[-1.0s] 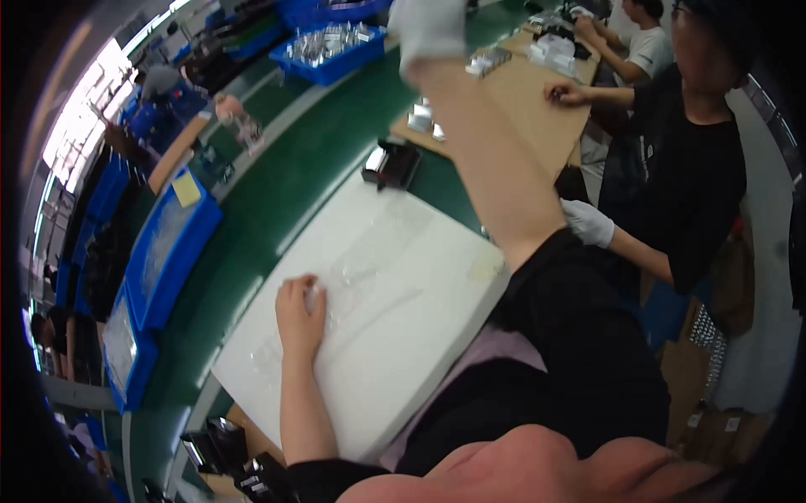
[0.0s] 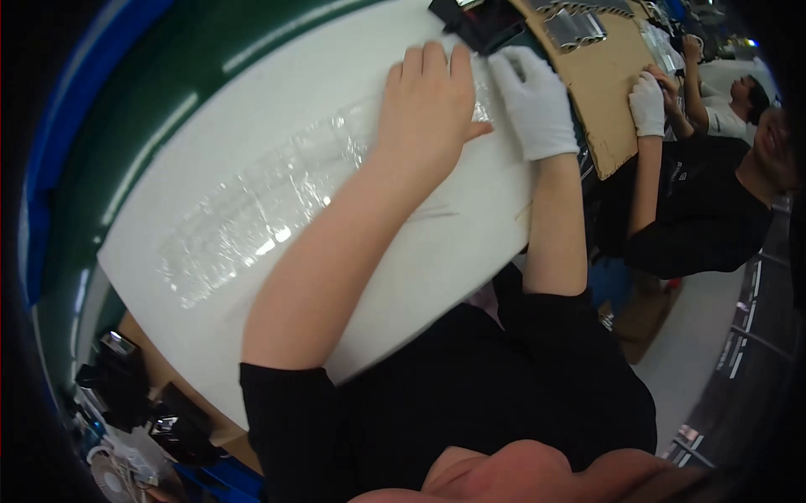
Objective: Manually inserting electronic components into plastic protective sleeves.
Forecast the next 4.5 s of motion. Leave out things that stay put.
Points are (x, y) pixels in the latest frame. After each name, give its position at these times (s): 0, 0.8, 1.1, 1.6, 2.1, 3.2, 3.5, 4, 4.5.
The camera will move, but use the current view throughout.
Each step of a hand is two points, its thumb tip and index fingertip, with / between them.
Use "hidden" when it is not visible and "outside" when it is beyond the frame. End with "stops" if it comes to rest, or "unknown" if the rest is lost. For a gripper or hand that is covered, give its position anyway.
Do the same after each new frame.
long clear plastic sleeve: (309, 170) (314, 168) (319, 164) (317, 157) (336, 137) (313, 154) (309, 158) (299, 163) (358, 144)
left hand: (476, 125)/(453, 66) (480, 101)/(446, 62) (476, 94)/(451, 77) (451, 84)/(431, 70) (513, 60)/(482, 26) (487, 50)/(469, 52) (469, 45)/(457, 51) (450, 31)/(440, 39) (463, 10)/(457, 14)
right hand: (492, 72)/(495, 68) (479, 92)/(474, 43) (497, 67)/(504, 37) (502, 69)/(501, 49) (483, 66)/(485, 52) (474, 68)/(487, 66) (471, 65)/(483, 58) (470, 71)/(473, 65) (475, 51)/(477, 34)

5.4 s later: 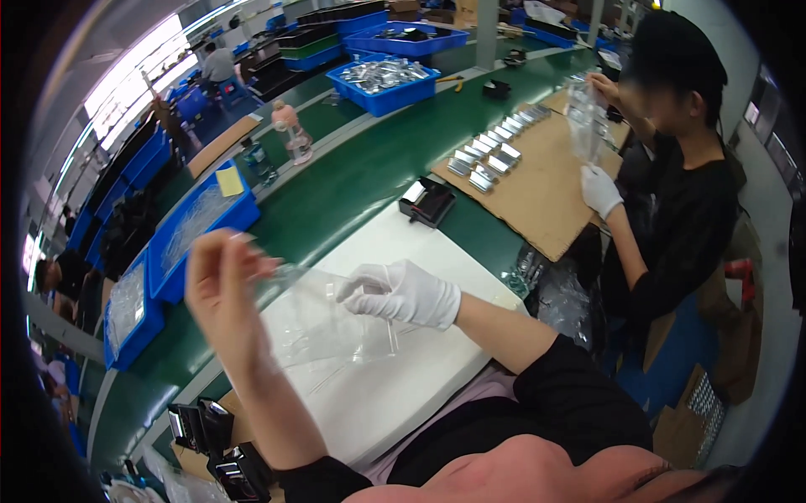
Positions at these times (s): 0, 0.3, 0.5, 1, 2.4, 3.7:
long clear plastic sleeve: (325, 321) (382, 330) (386, 335) (394, 330) (382, 351) (400, 309)
bunch of thin clear strips: (337, 317) (343, 315) (346, 314) (339, 315) (333, 320) (322, 324)
left hand: (237, 243)/(239, 237) (267, 322)/(272, 320) (287, 347)/(285, 338) (312, 374)/(311, 367) (292, 378)/(283, 375) (281, 361)/(272, 341)
right hand: (347, 316)/(341, 297) (397, 302)/(404, 288) (413, 296)/(425, 287) (388, 290)/(403, 283) (374, 321)/(379, 318) (424, 262)/(425, 257)

